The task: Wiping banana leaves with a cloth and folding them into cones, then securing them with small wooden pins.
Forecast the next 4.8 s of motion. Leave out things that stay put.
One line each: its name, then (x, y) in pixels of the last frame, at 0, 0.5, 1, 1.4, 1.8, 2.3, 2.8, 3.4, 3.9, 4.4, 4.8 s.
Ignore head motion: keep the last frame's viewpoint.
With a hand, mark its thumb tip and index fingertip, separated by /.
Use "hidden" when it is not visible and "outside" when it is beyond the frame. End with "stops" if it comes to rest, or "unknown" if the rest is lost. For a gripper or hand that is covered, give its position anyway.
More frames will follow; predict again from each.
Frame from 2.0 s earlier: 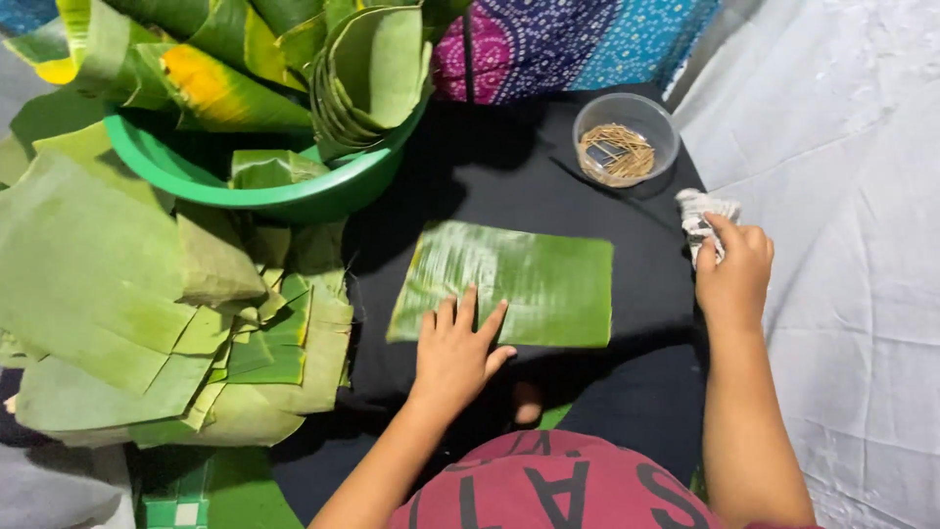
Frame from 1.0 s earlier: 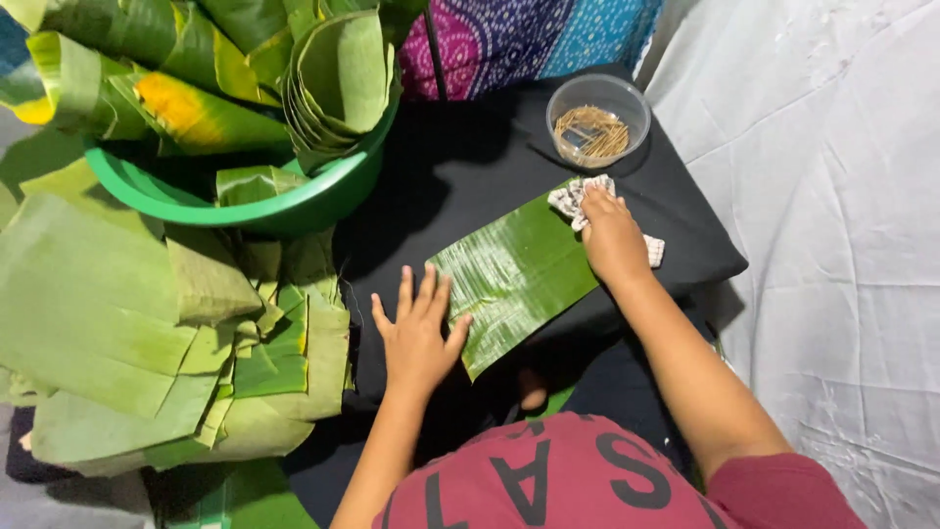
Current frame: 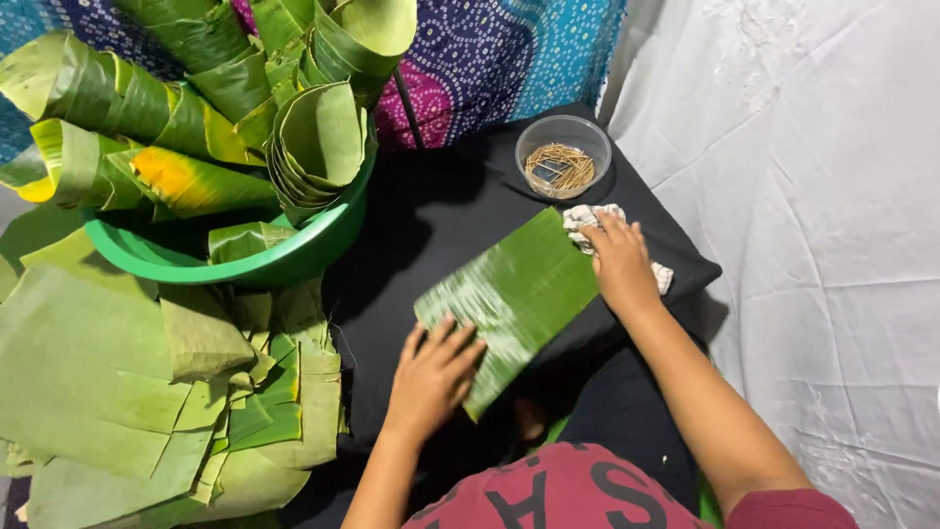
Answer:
rectangular green banana leaf piece: (511, 301) (478, 318) (476, 297) (461, 303) (456, 316) (473, 306) (451, 305) (440, 329) (460, 346) (514, 314) (501, 367)
white checked cloth: (605, 235) (625, 227) (459, 283) (448, 294) (515, 245) (470, 305) (570, 235) (592, 253) stops
left hand: (477, 382)/(482, 339) (422, 352)/(433, 330) (435, 346)/(365, 303) (439, 360)/(394, 323) (444, 377)/(425, 329) (451, 379)/(410, 324) (435, 386)/(438, 355) (379, 361)/(383, 343) (467, 388)/(482, 353) (459, 384)/(462, 326) (454, 438)/(451, 360)
right hand: (594, 256)/(583, 228) (644, 261)/(628, 228) (481, 313)/(459, 284) (462, 313)/(442, 283) (508, 270)/(497, 235) (480, 330)/(453, 301) (559, 257)/(548, 226) (537, 355)/(518, 333) (530, 322)/(516, 327) (524, 388)/(512, 353) (521, 366)/(521, 361)

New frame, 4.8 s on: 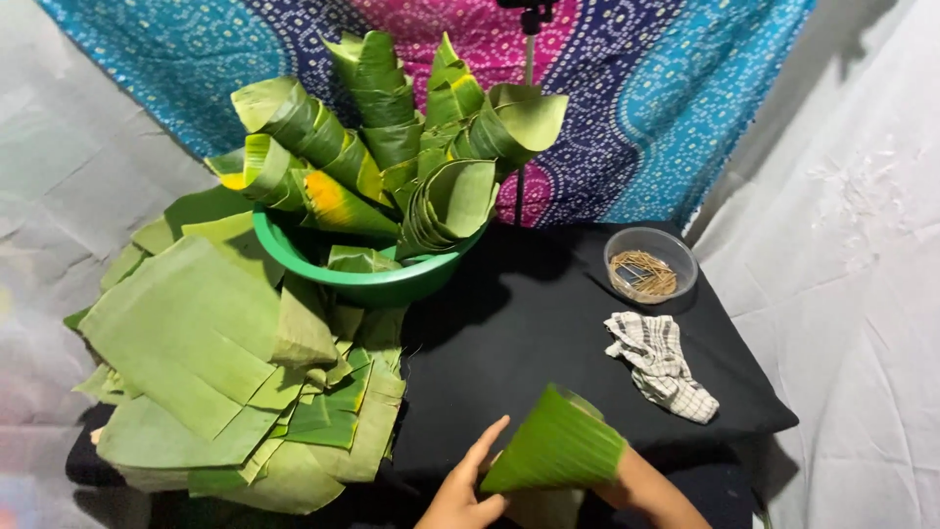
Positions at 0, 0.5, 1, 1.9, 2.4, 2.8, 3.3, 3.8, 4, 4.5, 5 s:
rectangular green banana leaf piece: (555, 445) (543, 434) (527, 438) (557, 436) (562, 415) (566, 390) (583, 411) (596, 398) (620, 415) (607, 335) (588, 320)
left hand: (495, 504)/(510, 424) (466, 480)/(495, 425) (462, 436)/(490, 397) (526, 484)/(535, 404) (550, 473)/(539, 398) (555, 470)/(533, 385) (565, 488)/(572, 428) (587, 451)/(575, 391) (613, 457)/(624, 374) (612, 364)/(629, 333) (592, 337)/(593, 316)
right hand: (574, 451)/(575, 445) (571, 442)/(552, 412) (600, 438)/(594, 422) (598, 444)/(585, 404) (599, 395)/(587, 372) (632, 404)/(611, 354) (625, 409)/(598, 359) (625, 452)/(613, 427) (648, 452)/(651, 437) (642, 285)/(635, 279) (623, 274)/(627, 272)

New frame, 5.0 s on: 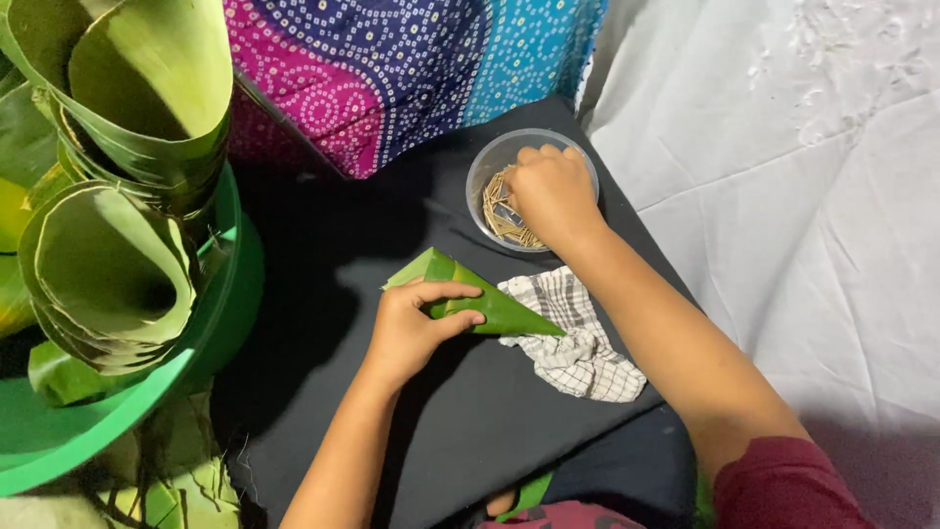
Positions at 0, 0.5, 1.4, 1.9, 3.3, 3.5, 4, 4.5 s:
rectangular green banana leaf piece: (470, 298) (378, 329) outside (255, 526) (314, 455) (266, 521) (283, 520) (48, 428)
small wooden pin: hidden (442, 335) (350, 475) (344, 465) (383, 418) hidden hidden hidden
left hand: (479, 322)/(475, 290) (413, 336)/(395, 312) outside outside (335, 476)/(314, 467) (324, 493)/(285, 485) outside (52, 419)/outside
right hand: (516, 190)/(520, 186) (464, 339)/(467, 346) (375, 478)/(369, 479) (367, 473)/(354, 468) (391, 415)/(391, 415) (385, 435)/(407, 397) (352, 516)/(356, 460) (203, 410)/(146, 386)

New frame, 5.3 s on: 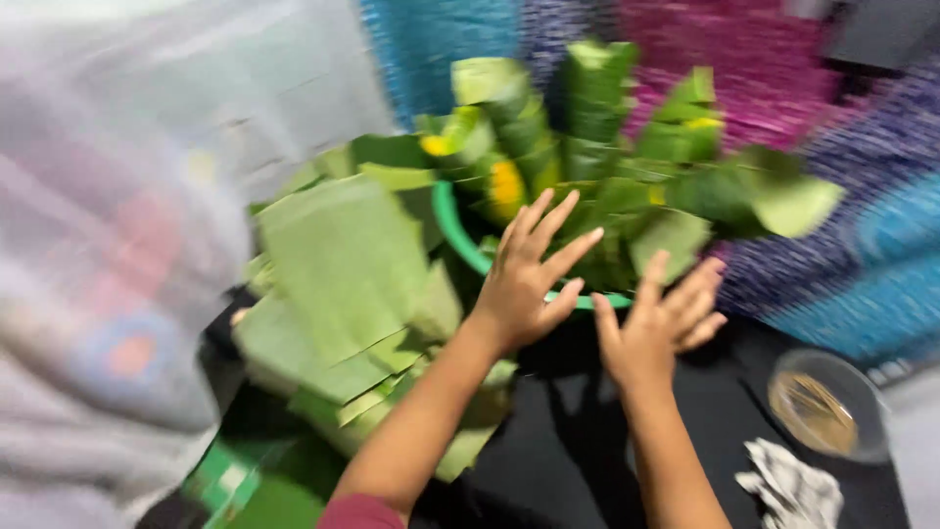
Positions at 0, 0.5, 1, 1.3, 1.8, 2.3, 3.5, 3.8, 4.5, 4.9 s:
white checked cloth: (793, 488) (793, 488) (793, 488) (793, 488) (793, 488) (793, 488) (772, 481) (776, 456) (686, 429) (624, 455)
broad dark banana leaf piece with pale underside: (294, 360) (294, 360) (308, 344) (314, 350) (337, 357) (362, 406) (628, 460) (628, 475) (649, 505) (665, 491)
left hand: (579, 282)/(596, 233) (323, 340)/(293, 318) (339, 362)/(325, 309) (375, 416)/(343, 334) (347, 425)/(356, 391) (260, 434)/(264, 386) (567, 441)/(562, 380) (571, 457)/(582, 415) (585, 478)/(565, 404) (561, 449)/(562, 427)
right hand: (593, 301)/(652, 256) (368, 390)/(349, 359) (374, 389)/(378, 329) (386, 381)/(411, 333) (446, 366)/(421, 331) (486, 395)/(465, 371) (749, 512)/(775, 480) (723, 475)/(779, 450) (667, 433)/(678, 423) (572, 461)/(584, 437)

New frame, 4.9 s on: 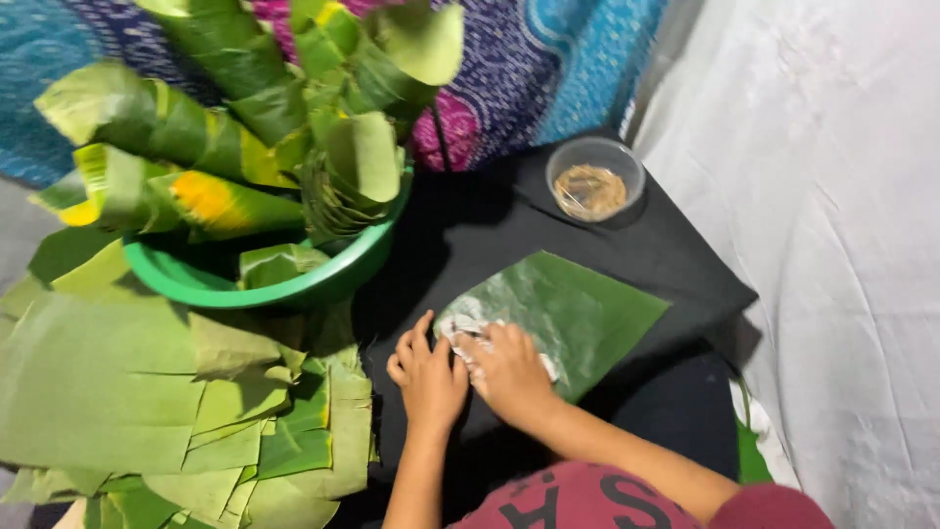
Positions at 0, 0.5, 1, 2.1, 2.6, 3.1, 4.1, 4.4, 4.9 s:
white checked cloth: (482, 338) (592, 272) (494, 350) (552, 339) (654, 297) (666, 298) (568, 305) (449, 372) (447, 352)
broad dark banana leaf piece with pale underside: (551, 323) (545, 344) (551, 331) (531, 333) (526, 353) (527, 369) (518, 354) (523, 325) (543, 341)
left hand: (462, 359)/(452, 341) (499, 381)/(497, 346) (485, 367)/(479, 348) (486, 395)/(477, 334) (507, 447)/(515, 414) (480, 427)/(500, 389) (456, 380)/(416, 323) (449, 379)/(443, 349) (465, 379)/(443, 357)
right hand: (474, 362)/(469, 337) (578, 299)/(571, 265) (498, 388)/(479, 343) (559, 370)/(544, 333) (652, 367)/(602, 327) (624, 374)/(613, 332) (567, 335)/(562, 287) (456, 383)/(443, 333) (470, 350)/(461, 334)

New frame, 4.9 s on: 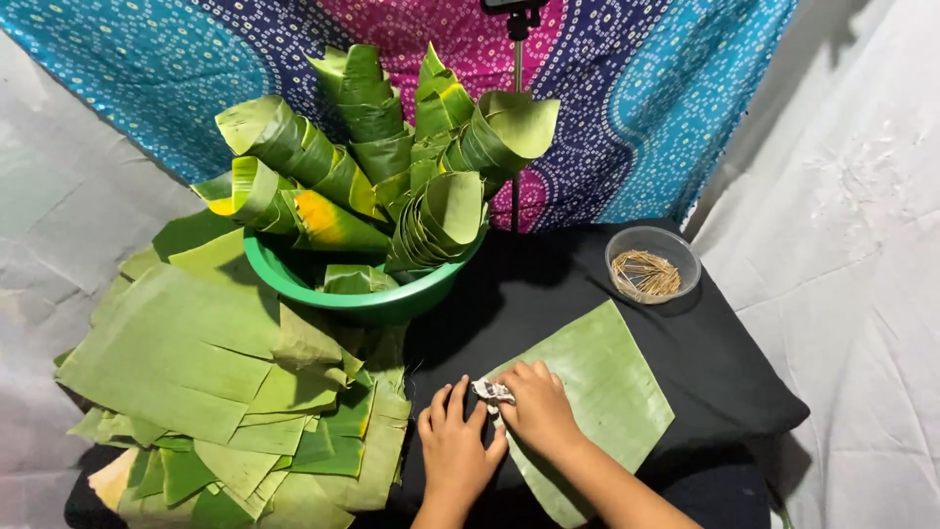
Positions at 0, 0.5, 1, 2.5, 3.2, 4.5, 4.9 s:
white checked cloth: (493, 395) (585, 319) (529, 380) (697, 349) (712, 386) stops
broad dark banana leaf piece with pale underside: (580, 408) (570, 418) (576, 403) (569, 414) (529, 410) (589, 433) (619, 447)
left hand: (498, 431)/(481, 404) (516, 433)/(481, 397) (511, 433)/(478, 398) (539, 499)/(561, 459) (463, 396)/(448, 365) (494, 485)/(526, 436) (534, 491)/(543, 480)
right hand: (508, 404)/(501, 385) (586, 337)/(598, 316) (539, 414)/(518, 375) (667, 386)/(660, 352) (622, 449)/(610, 441) (630, 443)/(608, 399) (642, 422)/(644, 417)

